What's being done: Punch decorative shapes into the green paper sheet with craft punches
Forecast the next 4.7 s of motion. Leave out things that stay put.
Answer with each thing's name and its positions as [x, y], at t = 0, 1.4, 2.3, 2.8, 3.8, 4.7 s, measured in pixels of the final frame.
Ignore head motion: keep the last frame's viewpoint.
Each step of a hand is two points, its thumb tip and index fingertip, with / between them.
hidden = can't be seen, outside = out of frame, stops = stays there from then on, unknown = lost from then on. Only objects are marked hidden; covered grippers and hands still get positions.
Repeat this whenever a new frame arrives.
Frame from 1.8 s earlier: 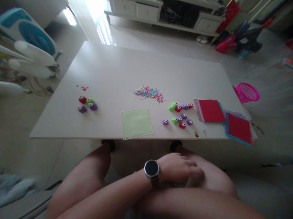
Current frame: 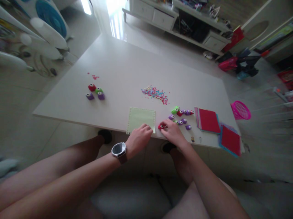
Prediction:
left hand: [150, 135]/[150, 136] [152, 130]/[153, 128] [149, 130]/[151, 127] [149, 127]/[150, 125] [160, 128]/[157, 125] [145, 132]/[146, 125]
right hand: [163, 128]/[160, 128] [158, 126]/[158, 126] [155, 128]/[156, 128] [156, 128]/[156, 127] [156, 128]/[157, 126] [159, 130]/[159, 126]

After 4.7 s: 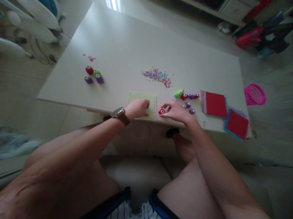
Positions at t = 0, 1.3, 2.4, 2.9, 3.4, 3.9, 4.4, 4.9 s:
red craft punch: [162, 112] [170, 107] [127, 89] [117, 82] [106, 74] stops
left hand: [147, 116]/[147, 110] [147, 116]/[147, 110] [129, 91]/[129, 91] [125, 91]/[126, 91] [126, 88]/[120, 85] [150, 111]/[150, 108] [149, 115]/[155, 109] [149, 115]/[155, 109]
right hand: [161, 114]/[161, 110] [168, 106]/[165, 102] [156, 106]/[153, 102] [156, 109]/[152, 107] [156, 109]/[154, 108] [174, 102]/[174, 98] [174, 103]/[172, 103] [181, 100]/[179, 96]

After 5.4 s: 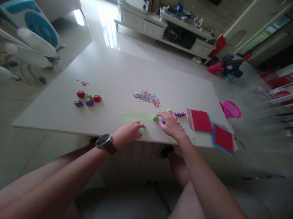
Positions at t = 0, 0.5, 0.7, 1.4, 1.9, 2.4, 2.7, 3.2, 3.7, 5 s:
green craft punch: [156, 118] [155, 124] [155, 125] [152, 129] [151, 129] [151, 129] [151, 129] [151, 129] [150, 131] [146, 130]
left hand: [140, 134]/[145, 129] [139, 139]/[140, 137] [138, 138]/[139, 138] [140, 134]/[141, 137] [141, 134]/[141, 137] [141, 134]/[141, 137] [141, 134]/[141, 137] [141, 134]/[141, 137] [141, 136]/[141, 137] [148, 132]/[140, 134]
right hand: [160, 122]/[156, 116] [158, 125]/[154, 122] [156, 127]/[156, 125] [154, 130]/[156, 130] [153, 130]/[156, 131] [152, 130]/[156, 131] [152, 131]/[156, 131] [152, 131]/[156, 131] [152, 132]/[155, 132] [149, 131]/[150, 131]

